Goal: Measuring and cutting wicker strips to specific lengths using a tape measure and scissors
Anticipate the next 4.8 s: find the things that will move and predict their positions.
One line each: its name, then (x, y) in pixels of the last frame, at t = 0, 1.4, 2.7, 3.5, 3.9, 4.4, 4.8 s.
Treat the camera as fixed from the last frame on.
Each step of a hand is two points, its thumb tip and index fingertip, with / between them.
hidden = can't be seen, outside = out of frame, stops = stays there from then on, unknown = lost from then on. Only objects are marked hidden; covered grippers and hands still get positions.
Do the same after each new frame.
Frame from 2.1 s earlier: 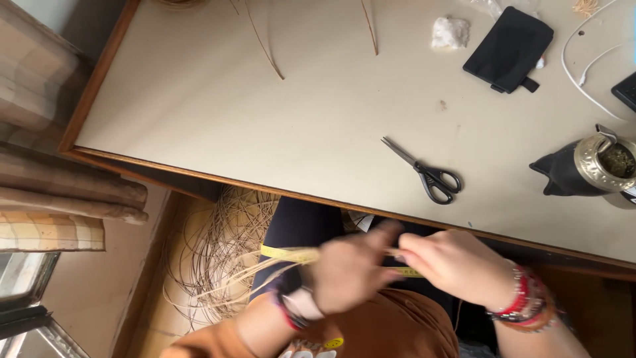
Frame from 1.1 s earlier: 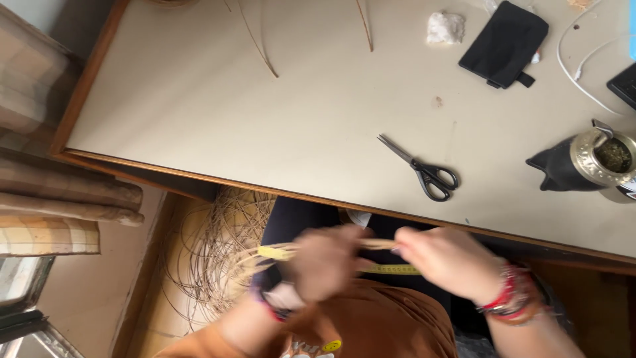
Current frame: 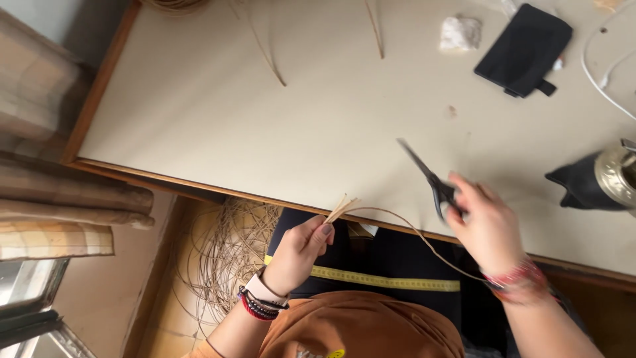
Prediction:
black-handled scissors: (434, 183) (437, 177) (440, 170) stops
yellow tape measure: (362, 278) (362, 278) (304, 304) (358, 294) (341, 293) (327, 275) (336, 266)
bundle of wicker strips: (324, 221) (368, 240) hidden hidden hidden hidden hidden
long wicker strip: (417, 233) (431, 266) (318, 258) (404, 253) (342, 281) (335, 265) (341, 257)
left hand: (327, 224)/(332, 244) (366, 251)/(360, 272) (338, 287)/(334, 283) (315, 264)/(314, 278) (347, 283)/(345, 276) (334, 259)/(335, 265) (286, 226)/(289, 242)
right hand: (450, 210)/(451, 178) (459, 202)/(458, 189) (357, 266)/(358, 270) (437, 271)/(433, 268) (388, 287)/(388, 290) (381, 277)/(379, 277) (424, 281)/(419, 293)

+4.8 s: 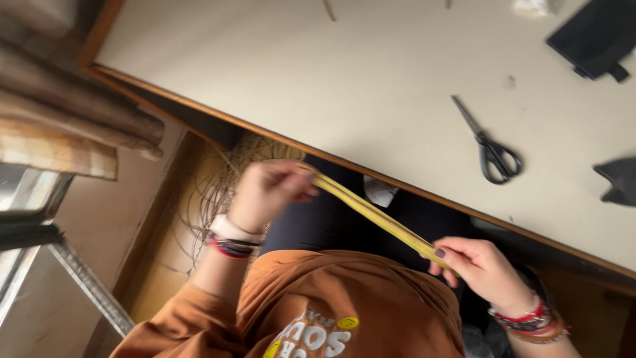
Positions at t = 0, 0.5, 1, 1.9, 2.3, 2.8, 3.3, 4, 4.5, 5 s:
yellow tape measure: (374, 216) (357, 228) (398, 242) (434, 259) (435, 257) (439, 250) (439, 248) (484, 249) (422, 250) (422, 250)
long wicker strip: (374, 210) (374, 238) (399, 238) (432, 254) (431, 254) (434, 246) (431, 244) (463, 246) (423, 204) (404, 216)
left hand: (314, 172)/(314, 190) (271, 188)/(245, 150) (342, 223)/(334, 226) (398, 249)/(383, 262) (351, 240)/(341, 249) (325, 217)/(313, 232) (308, 211)/(300, 226) (458, 256)/(452, 244) (411, 194)/(426, 210) (279, 145)/(289, 152)
right hand: (440, 251)/(431, 262) (440, 265)/(430, 270) (459, 262)/(449, 268) (463, 267)/(453, 266) (494, 275)/(483, 277) (504, 279)/(493, 279) (519, 285)/(507, 285) (467, 259)/(464, 257) (417, 216)/(400, 213) (497, 255)/(482, 261)

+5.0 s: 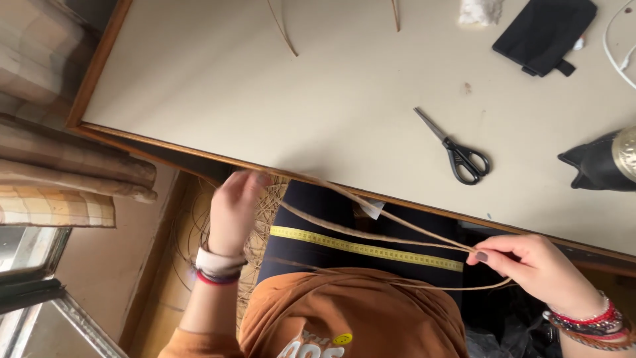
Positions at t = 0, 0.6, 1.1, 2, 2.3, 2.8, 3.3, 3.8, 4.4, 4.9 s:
long wicker strip: (378, 227) (392, 214) (396, 236) (402, 240) (380, 203) (362, 206) (377, 231) (383, 219) (372, 214) (368, 229)
left hand: (257, 174)/(269, 180) (286, 202)/(306, 190) (348, 248)/(364, 238) (391, 244)/(394, 240) (379, 212)/(398, 218) (342, 167)/(345, 182) (373, 253)/(343, 254) (304, 206)/(290, 207) (293, 215)/(300, 209) (317, 224)/(324, 219)
right hand: (483, 253)/(470, 261) (500, 251)/(487, 258) (458, 255)/(448, 259) (409, 247)/(405, 243) (418, 206)/(405, 197) (387, 221)/(383, 240) (427, 244)/(432, 267) (491, 255)/(491, 273) (457, 238)/(454, 242) (424, 241)/(429, 247)

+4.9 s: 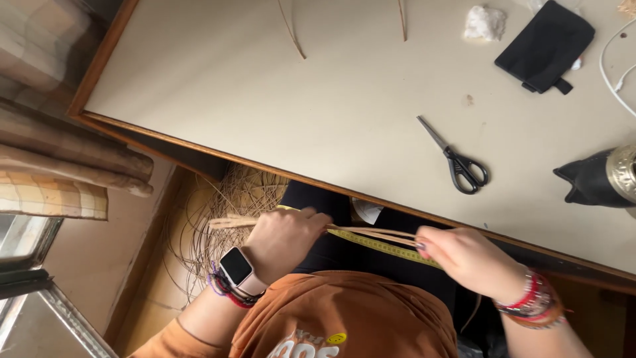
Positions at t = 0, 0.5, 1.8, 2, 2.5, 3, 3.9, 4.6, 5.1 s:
yellow tape measure: (370, 243) (370, 243) (336, 247) (384, 269) (414, 276) (400, 259) (375, 230) (379, 262) (375, 248)
long wicker strip: (370, 233) (335, 220) (378, 225) (397, 230) (356, 210) (356, 203) (305, 193) (275, 242) (372, 245)
left hand: (319, 226)/(326, 221) (317, 225)/(313, 227) (293, 230)/(295, 240) (371, 264)/(382, 263) (392, 276)/(395, 276) (371, 241)/(377, 235) (334, 203)/(336, 210) (380, 250)/(372, 242) (281, 223)/(277, 228)
right hand: (424, 247)/(429, 253) (364, 219)/(356, 214) (454, 265)/(459, 269) (459, 267)/(454, 269) (433, 262)/(418, 251) (430, 251)/(420, 257) (414, 251)/(401, 245) (386, 255)/(377, 260) (473, 273)/(459, 275)

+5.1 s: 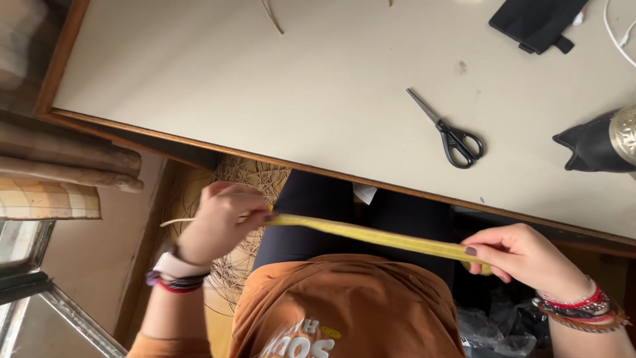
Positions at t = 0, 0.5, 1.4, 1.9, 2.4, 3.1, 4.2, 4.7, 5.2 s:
black-handled scissors: (445, 129) (445, 129) (445, 129) (445, 129) (445, 129) (445, 129) (383, 217) (430, 145) (430, 145)
yellow tape measure: (366, 235) (400, 268) (405, 243) (369, 251) (370, 237) (387, 238) stops
long wicker strip: (366, 230) (391, 253) (373, 242) (357, 250) (357, 247) (400, 219) (386, 189) (389, 194) (398, 190)
left hand: (270, 214)/(266, 219) (391, 253)/(383, 257) (325, 240)/(314, 250) (314, 248)/(308, 259) (347, 255)/(348, 231) (388, 219)/(392, 224) (369, 199)/(367, 211) (375, 192)/(378, 209) (386, 189)/(387, 191)
right hand: (470, 251)/(456, 254) (405, 252)/(392, 257) (425, 255)/(415, 248) (404, 255)/(398, 250) (400, 249)/(392, 246) (458, 173)/(450, 154) (378, 244)/(374, 229) (447, 169)/(444, 148) (395, 204)/(376, 198)

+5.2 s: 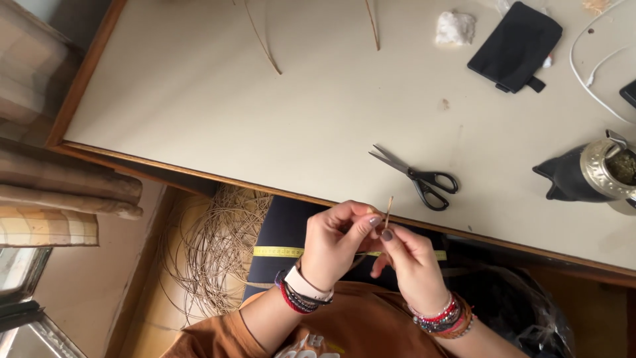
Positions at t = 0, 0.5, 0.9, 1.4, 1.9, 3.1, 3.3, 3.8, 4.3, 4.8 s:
long wicker strip: (387, 219) (374, 242) (346, 241) (379, 233) (386, 255) (385, 228) (373, 247) (363, 242) (372, 223) (379, 224)
left hand: (375, 218)/(377, 220) (373, 224)/(376, 224) (237, 179)/(229, 166) (303, 242)/(327, 224) (331, 295)/(353, 262) (293, 237)/(314, 220) (345, 269)/(348, 213) (323, 249)/(326, 206) (287, 247)/(310, 211) (282, 241)/(304, 217)
right hand: (385, 232)/(366, 227) (376, 248)/(366, 266) (456, 274)/(444, 284) (494, 268)/(478, 274) (439, 272)/(432, 276) (486, 258)/(477, 254) (447, 267)/(437, 265) (454, 267)/(448, 263) (478, 259)/(472, 255) (475, 259)/(468, 258)

